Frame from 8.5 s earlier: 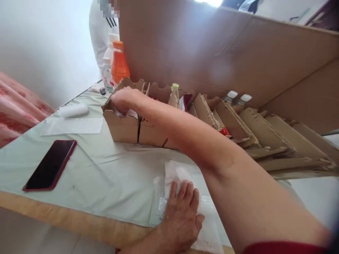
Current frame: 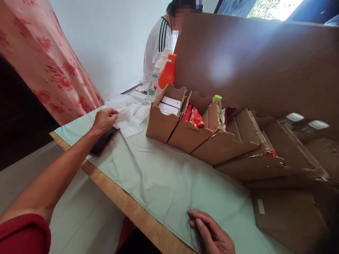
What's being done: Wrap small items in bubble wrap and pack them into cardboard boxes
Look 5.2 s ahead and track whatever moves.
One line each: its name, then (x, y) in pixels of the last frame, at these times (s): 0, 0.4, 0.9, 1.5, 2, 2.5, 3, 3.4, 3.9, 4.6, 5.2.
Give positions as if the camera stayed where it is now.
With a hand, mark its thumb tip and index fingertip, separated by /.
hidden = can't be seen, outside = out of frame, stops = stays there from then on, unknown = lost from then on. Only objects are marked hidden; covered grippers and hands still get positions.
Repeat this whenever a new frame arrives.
bubble wrap sheet: hidden hidden (158, 211) outside (222, 252) (222, 236) (219, 241) (216, 238) (212, 233) (223, 252) hidden
left hand: (118, 116)/(122, 116) (148, 120)/(151, 117) (157, 200)/(151, 188) outside/(207, 235) outside (207, 244)/(208, 222) outside outside/(222, 253) (212, 238)/(206, 217) outside/(220, 251) outside
right hand: (197, 219)/(190, 216) (198, 222)/(190, 217) (175, 239)/(185, 189) (257, 246)/(253, 225) outside outside/(238, 253) outside outside outside/(218, 241) outside unknown

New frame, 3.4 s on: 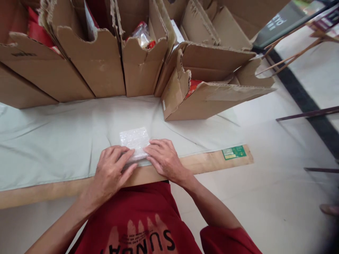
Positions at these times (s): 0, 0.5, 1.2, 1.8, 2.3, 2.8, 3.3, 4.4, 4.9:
cardboard box with red snack packets: (213, 86) (213, 86) (213, 86) (213, 86) (210, 98) (209, 96) (201, 95) (287, 7) (222, 59)
bubble wrap sheet: (135, 145) (130, 144) (138, 150) outside (256, 66) (196, 97) hidden hidden hidden
left hand: (132, 160)/(134, 151) (125, 148)/(121, 137) (143, 157)/(141, 149) (201, 113)/(235, 73) (198, 111)/(217, 109) (198, 112)/(231, 100) (189, 113)/(182, 86) unknown
right hand: (147, 156)/(142, 151) (142, 149)/(136, 145) (149, 161)/(149, 155) outside (279, 56)/(258, 58) (198, 99)/(191, 98) (242, 105)/(237, 95) unknown

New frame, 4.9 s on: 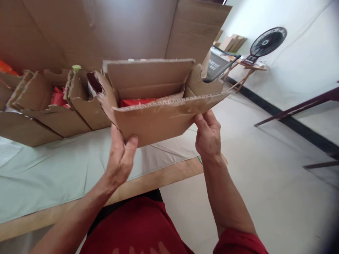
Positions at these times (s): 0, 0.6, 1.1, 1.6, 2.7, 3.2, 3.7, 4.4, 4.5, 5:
cardboard box with red snack packets: (159, 102) (190, 132) (203, 117) (189, 95) (193, 87) (193, 87) (193, 87) hidden hidden hidden
cardboard box with white and brown carton: (169, 84) (169, 84) (169, 84) (169, 84) (176, 107) (205, 142) (168, 118) (102, 126) stops
left hand: (137, 134)/(125, 110) (170, 158)/(165, 138) (171, 163)/(175, 150) (167, 165)/(172, 157) (160, 153)/(157, 141) (171, 158)/(166, 139) unknown
right hand: (199, 113)/(193, 103) (215, 137)/(217, 127) (198, 136)/(201, 128) (193, 112)/(189, 105) (185, 122)/(182, 122) (217, 159)/(216, 146) (183, 131)/(184, 125) (106, 177)/(94, 180) (82, 173)/(70, 176) (7, 152)/(7, 153)

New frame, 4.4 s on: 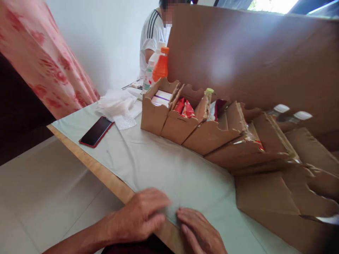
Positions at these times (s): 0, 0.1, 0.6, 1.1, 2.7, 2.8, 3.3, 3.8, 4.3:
small bubble wrap pouch: hidden hidden (123, 124) (153, 161) hidden hidden hidden hidden hidden
folded bubble wrap piece: hidden hidden hidden hidden hidden (107, 93) (141, 148) (134, 138) (123, 130)
left hand: (163, 215)/(175, 212) (144, 181)/(152, 173) (132, 171)/(138, 164) (124, 186)/(127, 183) unknown
right hand: (184, 224)/(174, 216) (170, 196)/(161, 191) (127, 125)/(126, 125) (170, 166)/(176, 172) (147, 165)/(143, 167) (148, 165)/(143, 167) (147, 150)/(149, 141) (159, 154)/(158, 156) (160, 156)/(158, 158)

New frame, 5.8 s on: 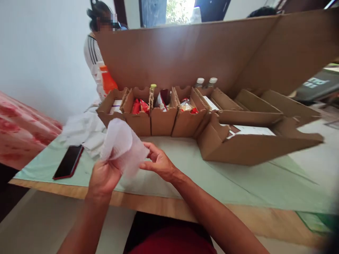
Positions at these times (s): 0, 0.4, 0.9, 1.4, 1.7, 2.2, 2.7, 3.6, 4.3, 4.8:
long bubble wrap strip: (124, 148) (178, 177) (175, 185) (188, 179) (193, 180) (190, 181) (192, 185) (184, 176) (182, 171) (181, 170)
left hand: (113, 145)/(112, 134) (132, 175)/(132, 170) (149, 172)/(147, 170) (155, 177)/(149, 162) (162, 180)/(170, 168) (169, 188)/(172, 177) (155, 176)/(149, 178) (176, 208)/(183, 198) (177, 202)/(182, 192) (177, 197)/(178, 186)
right hand: (142, 165)/(139, 147) (188, 173)/(182, 169) (207, 199)/(207, 191) (227, 186)/(229, 173) (211, 183)/(205, 172) (258, 197)/(253, 188) (240, 191)/(238, 192) (215, 212)/(199, 201) (194, 200)/(186, 198) (192, 199)/(186, 193)

